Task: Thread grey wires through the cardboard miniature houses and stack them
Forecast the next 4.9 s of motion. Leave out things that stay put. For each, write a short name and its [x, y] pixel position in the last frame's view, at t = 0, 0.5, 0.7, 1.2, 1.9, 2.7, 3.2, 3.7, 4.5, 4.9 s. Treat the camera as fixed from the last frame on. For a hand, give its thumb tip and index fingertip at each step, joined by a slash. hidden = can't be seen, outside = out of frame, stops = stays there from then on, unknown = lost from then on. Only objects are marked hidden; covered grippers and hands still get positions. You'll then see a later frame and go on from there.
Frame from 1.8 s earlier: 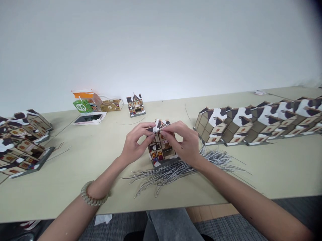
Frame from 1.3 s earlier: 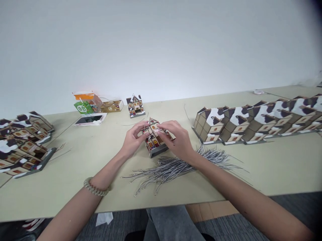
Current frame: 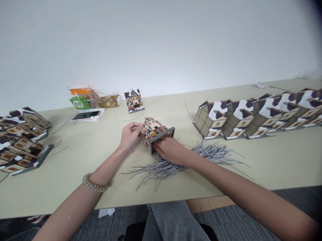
cardboard miniature house: [155, 135] [153, 135] [154, 135] [156, 134] [153, 133] [149, 132] [149, 132] stops
thin grey wire: [144, 125] [142, 124] [143, 124] [143, 124] [158, 152] [156, 148] [155, 150] [155, 152] stops
left hand: [147, 123]/[144, 127] [144, 122]/[141, 124] [146, 125]/[142, 126] [147, 130]/[143, 125] [144, 128]/[140, 123] [139, 127]/[136, 124] [138, 127]/[137, 125] [138, 130]/[138, 128] [138, 132]/[137, 130] [138, 132]/[136, 131]
right hand: [154, 145]/[152, 146] [155, 146]/[152, 150] [155, 147]/[155, 152] [160, 143]/[155, 145] [162, 143]/[158, 146] [169, 147]/[170, 153] [156, 141]/[151, 129] [160, 137]/[155, 131] stops

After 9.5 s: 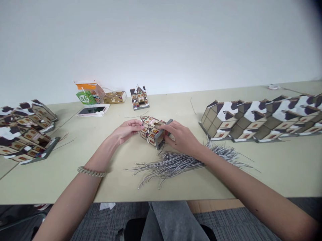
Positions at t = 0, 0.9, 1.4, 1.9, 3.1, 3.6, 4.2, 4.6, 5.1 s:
cardboard miniature house: [153, 131] [155, 132] [155, 132] [161, 127] hidden [49, 140] [30, 139] [45, 131] [45, 131]
thin grey wire: [161, 151] [161, 152] [160, 151] [160, 150] [128, 145] hidden hidden hidden hidden
left hand: [146, 128]/[142, 126] [145, 128]/[141, 125] [145, 126]/[142, 129] [148, 123]/[142, 127] [104, 130]/[94, 127] [109, 147]/[108, 141] [87, 135]/[81, 140] [107, 130]/[102, 128] [156, 126]/[156, 122]
right hand: [166, 135]/[160, 131] [166, 135]/[160, 130] [166, 136]/[159, 130] [164, 135]/[162, 129] [162, 137]/[159, 133] [163, 137]/[159, 134] [162, 137]/[159, 135] [162, 135]/[159, 133] [199, 104]/[199, 94]

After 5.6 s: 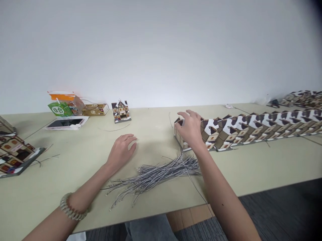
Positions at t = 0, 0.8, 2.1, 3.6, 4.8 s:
cardboard miniature house: [185, 135] [170, 121] [135, 140] [127, 137] [127, 137]
thin grey wire: hidden hidden hidden [154, 128] [163, 128]
left hand: [135, 143]/[137, 140] [142, 145]/[142, 133] [141, 139]/[130, 125] [144, 142]/[148, 141] [145, 143]/[147, 145]
right hand: [179, 123]/[177, 114] [176, 115]/[177, 108] [140, 141]/[137, 122] [165, 118]/[167, 119] [143, 139]/[144, 140]

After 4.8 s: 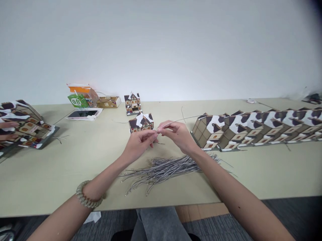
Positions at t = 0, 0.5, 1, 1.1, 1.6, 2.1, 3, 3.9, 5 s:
cardboard miniature house: [142, 128] [143, 131] [147, 131] [150, 132] [156, 136] [154, 136] stops
thin grey wire: [179, 120] [180, 121] [186, 128] [185, 128] [182, 133] [180, 138] [181, 134] [182, 148] [176, 154]
left hand: [159, 134]/[160, 137] [145, 130]/[135, 107] [145, 135]/[141, 120] [149, 134]/[145, 123] [155, 139]/[152, 126] [155, 140]/[151, 127] [153, 137]/[150, 130] [151, 140]/[150, 125] [151, 135]/[150, 125]
right hand: [158, 130]/[158, 132] [164, 123]/[165, 123] [159, 127]/[161, 127] [159, 128]/[161, 127] [160, 128]/[159, 130] [159, 129]/[158, 131] [160, 130]/[160, 130] [157, 133]/[157, 134] [157, 135]/[156, 136]

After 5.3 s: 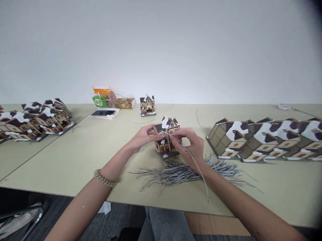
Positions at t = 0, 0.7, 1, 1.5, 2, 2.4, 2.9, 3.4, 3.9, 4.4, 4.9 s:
thin grey wire: [194, 159] [196, 166] [197, 166] [195, 164] [197, 167] [200, 168] [203, 167] [202, 169] stops

